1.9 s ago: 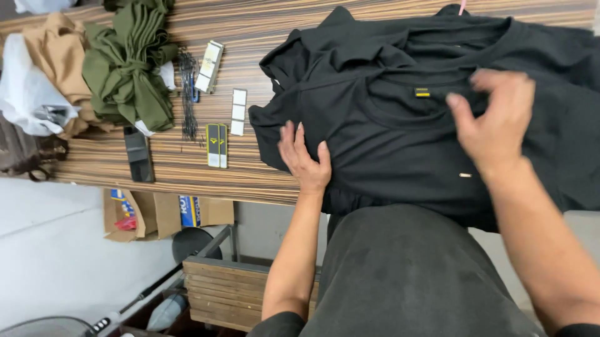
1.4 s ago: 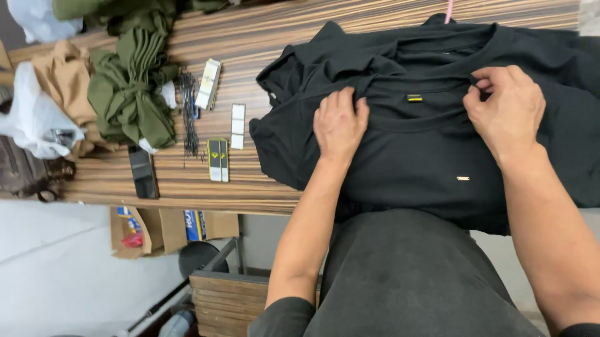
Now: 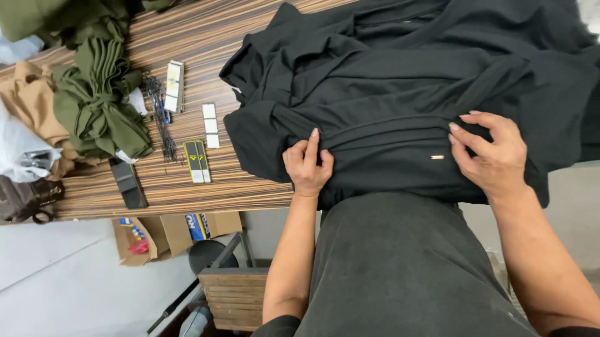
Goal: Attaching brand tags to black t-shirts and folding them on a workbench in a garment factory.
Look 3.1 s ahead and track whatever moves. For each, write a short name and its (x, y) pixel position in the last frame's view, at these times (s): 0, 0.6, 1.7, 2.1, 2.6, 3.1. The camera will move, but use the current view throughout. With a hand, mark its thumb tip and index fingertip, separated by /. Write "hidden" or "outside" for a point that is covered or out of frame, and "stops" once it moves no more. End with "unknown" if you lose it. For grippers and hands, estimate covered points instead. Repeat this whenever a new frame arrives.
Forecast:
left hand: (318, 148)/(315, 133) (317, 149)/(314, 133) (318, 151)/(308, 136) (318, 150)/(309, 136) (322, 119)/(322, 118) (327, 110)/(322, 114)
right hand: (457, 129)/(454, 130) (461, 128)/(457, 135) (457, 136)/(436, 137) (458, 136)/(440, 134) (434, 104)/(437, 108) (446, 82)/(450, 96)

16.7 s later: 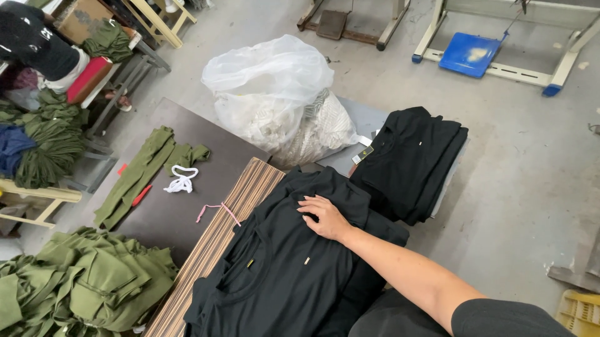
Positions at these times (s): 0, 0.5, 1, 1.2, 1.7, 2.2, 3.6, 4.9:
black t-shirt: (281, 267) (281, 267) (281, 267) (294, 267) (263, 299) outside stops
right hand: (304, 216)/(298, 210) (304, 215)/(298, 208) (321, 238)/(310, 227) (331, 247)/(318, 238) (333, 266)/(320, 259) (312, 325)/(293, 307) outside outside

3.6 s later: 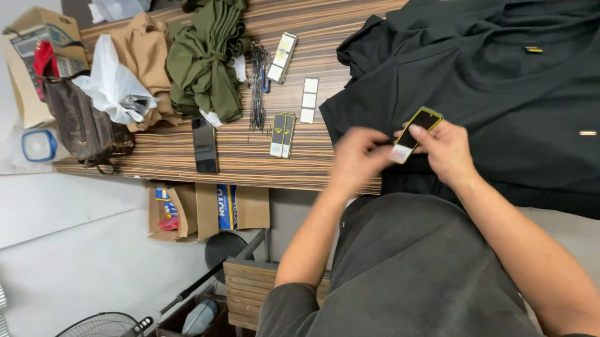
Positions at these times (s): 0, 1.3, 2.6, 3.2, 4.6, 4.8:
white paneled tag: hidden (398, 110) (408, 131) stops
left hand: (396, 148)/(380, 132) (387, 113)/(383, 104) (278, 89)/(274, 87) (245, 111)/(246, 113) (222, 124)/(224, 120) (212, 124)/(214, 117)
right hand: (410, 127)/(408, 123) (419, 121)/(415, 113) (418, 125)/(420, 125) stops

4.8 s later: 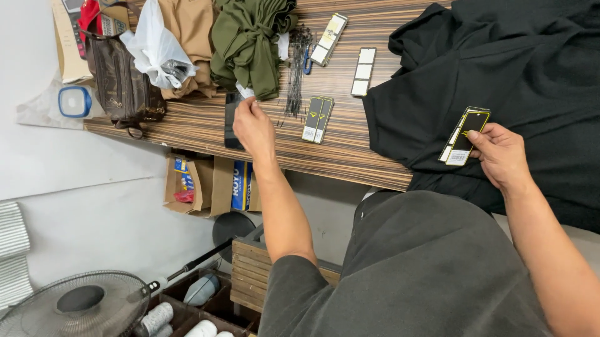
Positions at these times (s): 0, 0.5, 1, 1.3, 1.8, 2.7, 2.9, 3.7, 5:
black and yellow brand tag: (469, 137) (470, 137) (471, 137) (472, 137) (477, 137) (495, 158) (495, 162) (525, 168) (546, 182)
stack of white paneled tags: (363, 72) (363, 72) (363, 72) (366, 66) (350, 62) stops
thin black tag string: hidden (262, 116) (285, 114) (366, 85) (410, 117) (504, 124) (519, 128) (560, 137) (587, 151)
left hand: (253, 104)/(255, 98) (256, 124)/(261, 124) (271, 109)/(275, 104) (355, 74)/(362, 75) (409, 117)/(407, 114) (502, 126)/(499, 123) (515, 131)/(515, 127) (554, 137)/(555, 135) (574, 151)/(580, 152)
right hand: (469, 132)/(469, 130) (471, 132)/(472, 132) (472, 131)/(472, 130) (474, 131)/(474, 129) (480, 127)/(480, 126) (498, 146)/(499, 148) (495, 155)/(503, 158) (530, 161)/(527, 166) (555, 169)/(550, 168)

